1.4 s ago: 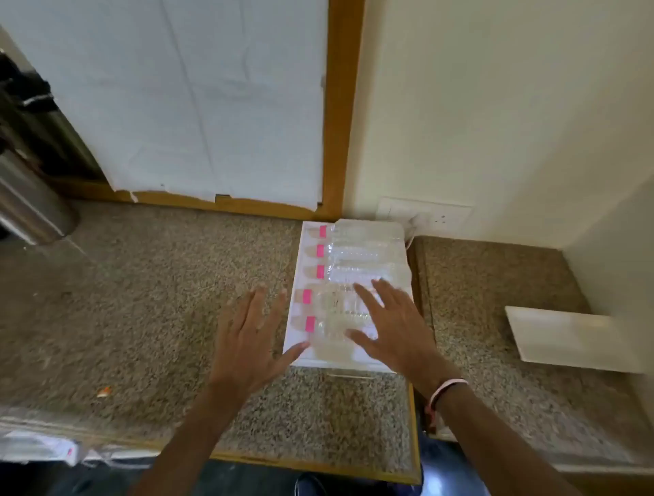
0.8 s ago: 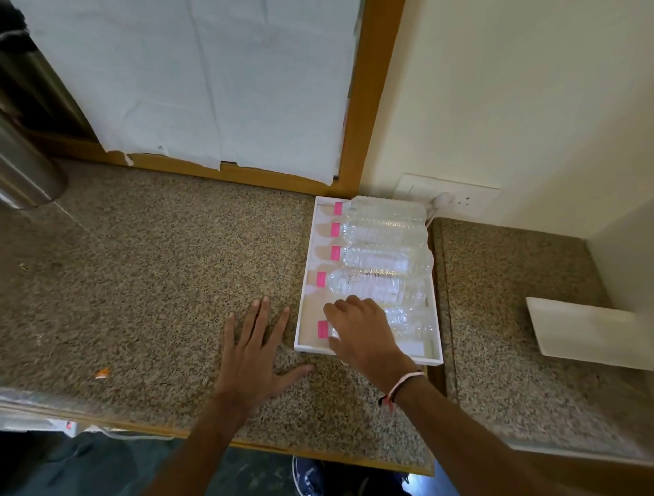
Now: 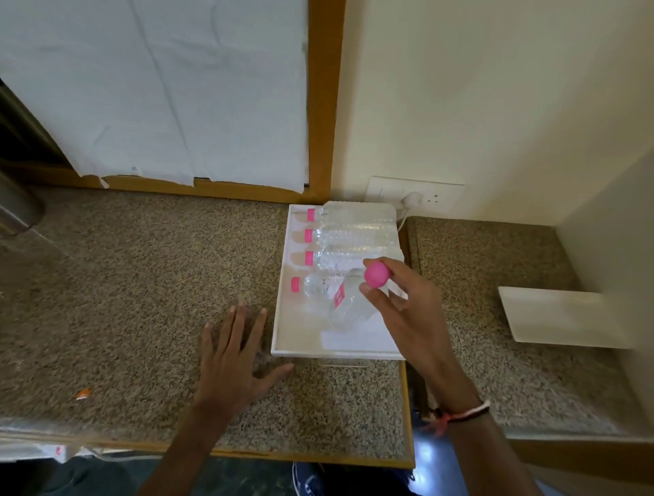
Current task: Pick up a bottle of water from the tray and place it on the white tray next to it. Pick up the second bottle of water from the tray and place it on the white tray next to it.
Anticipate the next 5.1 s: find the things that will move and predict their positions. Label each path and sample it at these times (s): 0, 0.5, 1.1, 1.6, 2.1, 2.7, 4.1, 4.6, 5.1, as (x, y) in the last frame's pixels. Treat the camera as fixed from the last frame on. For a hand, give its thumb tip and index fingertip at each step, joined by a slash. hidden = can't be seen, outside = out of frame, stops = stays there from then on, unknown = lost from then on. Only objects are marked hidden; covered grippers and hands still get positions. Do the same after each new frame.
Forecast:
clear water bottle with pink cap: (358, 297) (507, 274) (585, 292) (570, 296) stops
clear water bottle with pink cap: (327, 286) (327, 286) (327, 286) (327, 286) (327, 286) (327, 286) (421, 274) outside (634, 291)
left hand: (290, 368)/(262, 319) (416, 333)/(380, 276) (527, 343)/(487, 299) (515, 347)/(480, 304) (513, 343)/(476, 286) (309, 344)/(272, 294) (349, 340)/(313, 280) (512, 330)/(469, 269) (519, 358)/(478, 308)
right hand: (362, 287)/(363, 267) (530, 258)/(529, 233) (608, 283)/(604, 261) (590, 288)/(593, 267) (583, 276)/(598, 241) (373, 298)/(367, 267) (437, 261)/(443, 237) outside outside

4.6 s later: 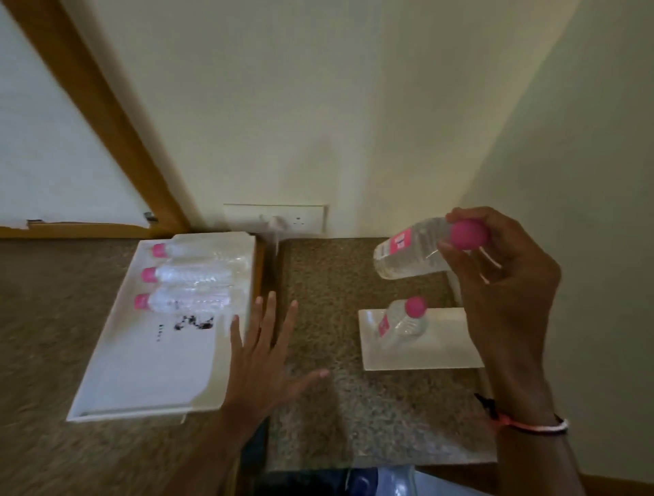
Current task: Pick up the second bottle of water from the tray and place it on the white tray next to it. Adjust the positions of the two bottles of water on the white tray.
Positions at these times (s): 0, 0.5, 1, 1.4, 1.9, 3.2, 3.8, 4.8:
clear water bottle with pink cap: (401, 321) (401, 321) (401, 321) (401, 321) (401, 321) (338, 325) (344, 321) (338, 320)
clear water bottle with pink cap: (424, 248) (463, 311) (459, 316) (462, 318) (462, 318) (401, 318) (405, 318) (410, 319)
small white rectangular tray: (426, 339) (426, 339) (426, 339) (426, 339) (421, 341) (368, 339) stops
left hand: (327, 369)/(293, 303) (368, 390)/(338, 336) (366, 390)/(338, 336) (342, 356)/(332, 334) (364, 315)/(360, 301) (324, 323)/(323, 309) (345, 363)/(342, 321) (343, 355)/(332, 321)
right hand: (444, 243)/(459, 218) (472, 306)/(476, 285) (464, 314)/(472, 293) (511, 310)/(504, 292) (470, 370)/(462, 394) (406, 361)/(390, 376) (373, 354)/(401, 308) (382, 357)/(406, 312)

